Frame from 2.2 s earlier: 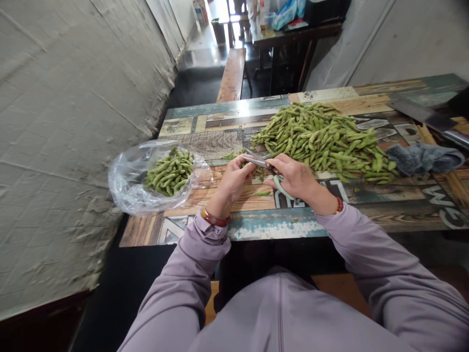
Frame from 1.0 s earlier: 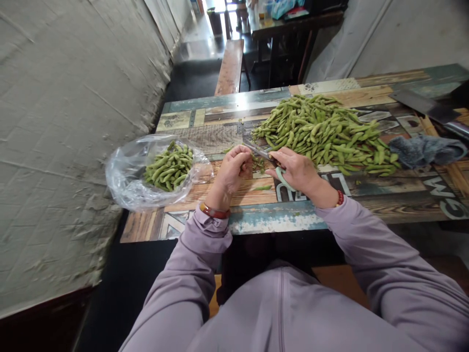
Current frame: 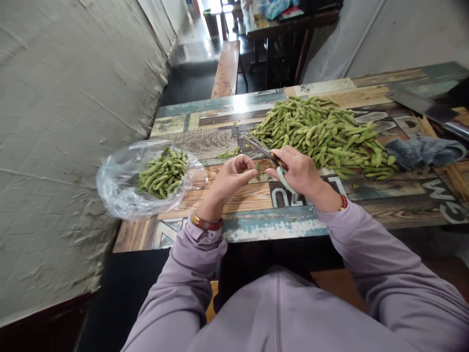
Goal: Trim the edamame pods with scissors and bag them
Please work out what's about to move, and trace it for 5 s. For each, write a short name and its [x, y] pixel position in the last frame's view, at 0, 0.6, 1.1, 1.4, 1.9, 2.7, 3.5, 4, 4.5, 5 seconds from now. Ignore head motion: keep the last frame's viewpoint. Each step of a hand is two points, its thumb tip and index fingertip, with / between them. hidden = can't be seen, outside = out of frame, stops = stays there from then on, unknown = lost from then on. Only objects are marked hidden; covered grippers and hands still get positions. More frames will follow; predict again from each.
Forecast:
scissors with mint-green handles: [273, 159] [270, 163] [265, 168] [265, 168] [265, 169] [273, 163] [267, 166] [265, 168] [263, 171] [262, 173]
handful of edamame pods: [246, 169] [241, 166] [241, 167] [241, 166] [242, 168] [236, 169] [243, 168] [244, 169] [243, 171] [241, 176]
left hand: [261, 173]/[256, 171] [254, 162]/[250, 164] [259, 167]/[254, 167] [259, 168]/[253, 170] [262, 169]/[255, 174] [245, 156]/[238, 161] [254, 157]/[250, 160] [256, 161]/[251, 165] [254, 162]/[251, 170] [250, 162]/[247, 171]
right hand: [268, 170]/[267, 157] [265, 177]/[263, 160] [263, 182]/[260, 163] [262, 184]/[260, 164] [260, 183]/[258, 167] [264, 176]/[265, 157] [261, 179]/[260, 162] [261, 180]/[259, 164] [261, 181]/[258, 166] [260, 181]/[256, 166]

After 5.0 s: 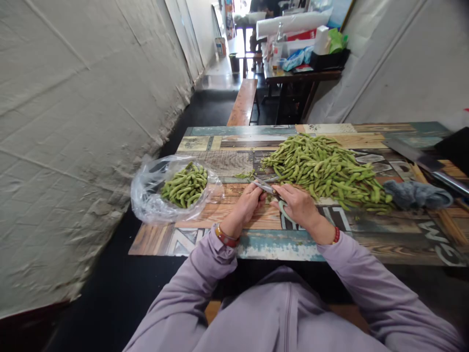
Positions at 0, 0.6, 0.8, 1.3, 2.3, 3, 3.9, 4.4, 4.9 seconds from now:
scissors with mint-green handles: [276, 195] [295, 180] [301, 178] [297, 178] [303, 176] [323, 172] [319, 168] [316, 172] [308, 173]
handful of edamame pods: [259, 195] [193, 175] hidden hidden hidden hidden hidden hidden hidden
small heap of pod trimmings: [270, 189] [270, 189] [270, 189] [263, 169] [243, 144] stops
left hand: [269, 184]/[264, 191] [209, 170]/[201, 164] [256, 207]/[255, 185] [266, 196]/[268, 176] [247, 209]/[232, 188] [294, 201]/[293, 177] [283, 168]/[286, 161] [287, 188]/[292, 181] [264, 175]/[268, 173]
right hand: [273, 201]/[271, 187] [289, 186]/[292, 174] [291, 184]/[295, 173] [291, 185]/[293, 173] [297, 182]/[298, 171] [310, 172]/[313, 163] [309, 173]/[310, 165] [306, 175]/[309, 166] [300, 179]/[304, 168]

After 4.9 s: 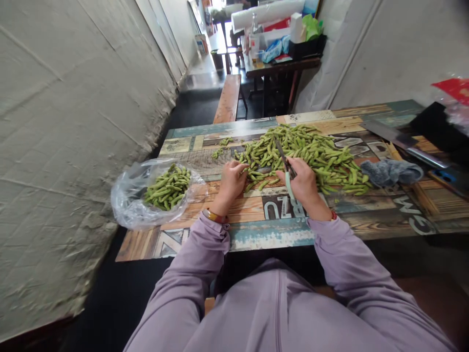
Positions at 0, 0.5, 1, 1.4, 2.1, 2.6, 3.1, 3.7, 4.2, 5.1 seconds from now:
scissors with mint-green handles: [285, 164] [270, 166] [266, 165] [267, 164] [267, 174] [258, 175] [253, 175] stops
green edamame pod: [245, 168] [239, 175] [249, 173] [248, 172] [251, 174] [239, 166] [239, 172] stops
left hand: [245, 171]/[250, 169] [244, 173]/[244, 179] [257, 176]/[251, 183] [250, 175]/[252, 173] [254, 176]/[251, 178] [243, 166]/[243, 169] [246, 170]/[245, 174] stops
right hand: [278, 171]/[282, 160] [262, 170]/[263, 159] [258, 173]/[256, 162] [258, 172]/[257, 165] [258, 174]/[253, 166] [252, 184]/[252, 171] [251, 187]/[249, 175] [251, 189]/[249, 176] stops

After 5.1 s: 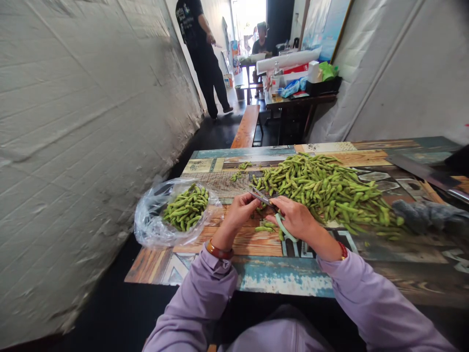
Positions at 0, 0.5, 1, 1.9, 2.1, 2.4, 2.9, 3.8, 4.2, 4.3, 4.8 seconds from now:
green edamame pod: [257, 201] [257, 200] [253, 196] [251, 192] [254, 195] [257, 201] [258, 199] [254, 193] [247, 197] [250, 197] hidden
left hand: [265, 200]/[265, 204] [265, 201]/[265, 204] [260, 196]/[257, 197] [255, 192]/[249, 192] [258, 194]/[255, 193] [262, 196]/[262, 196] [264, 199]/[265, 202] [257, 194]/[256, 195] [250, 197]/[251, 195] [254, 198]/[256, 199] [260, 204]/[260, 208]

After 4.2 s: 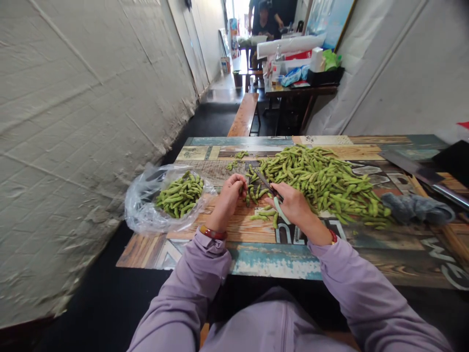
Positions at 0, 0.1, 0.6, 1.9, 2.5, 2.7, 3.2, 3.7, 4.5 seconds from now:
scissors with mint-green handles: [273, 191] [272, 191] [271, 194] [284, 185] [281, 187] [278, 188] [273, 192] [269, 194] [270, 197]
green edamame pod: hidden hidden hidden [266, 195] [265, 202] [265, 195] [254, 183] [255, 187] [255, 187]
left hand: [245, 186]/[246, 184] [249, 187]/[252, 188] [255, 193]/[255, 198] [264, 189]/[262, 197] [271, 197]/[271, 209] [270, 197]/[265, 204] [259, 186]/[259, 186] [261, 188]/[259, 191] [261, 188]/[256, 192]
right hand: [266, 198]/[267, 187] [266, 199]/[266, 188] [266, 199]/[266, 188] [273, 191]/[272, 183] [270, 195]/[268, 186] [270, 196]/[267, 186] [266, 201]/[264, 188] [263, 206]/[262, 192] [263, 206]/[262, 195]

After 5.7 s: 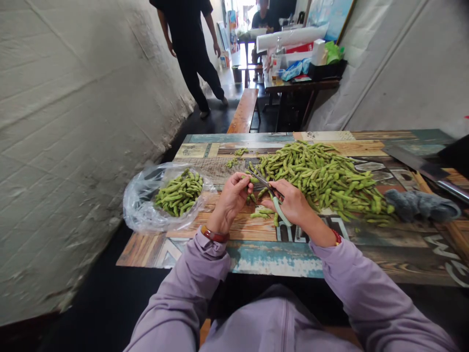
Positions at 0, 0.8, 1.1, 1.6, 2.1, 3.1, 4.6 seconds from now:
green edamame pod: [252, 180] [252, 181] [248, 182] [238, 177] hidden hidden hidden
left hand: [253, 179]/[247, 181] [252, 179]/[247, 180] [248, 176]/[242, 179] [240, 178]/[241, 178] [247, 187]/[249, 188] [258, 181]/[253, 183] [251, 178]/[244, 180]

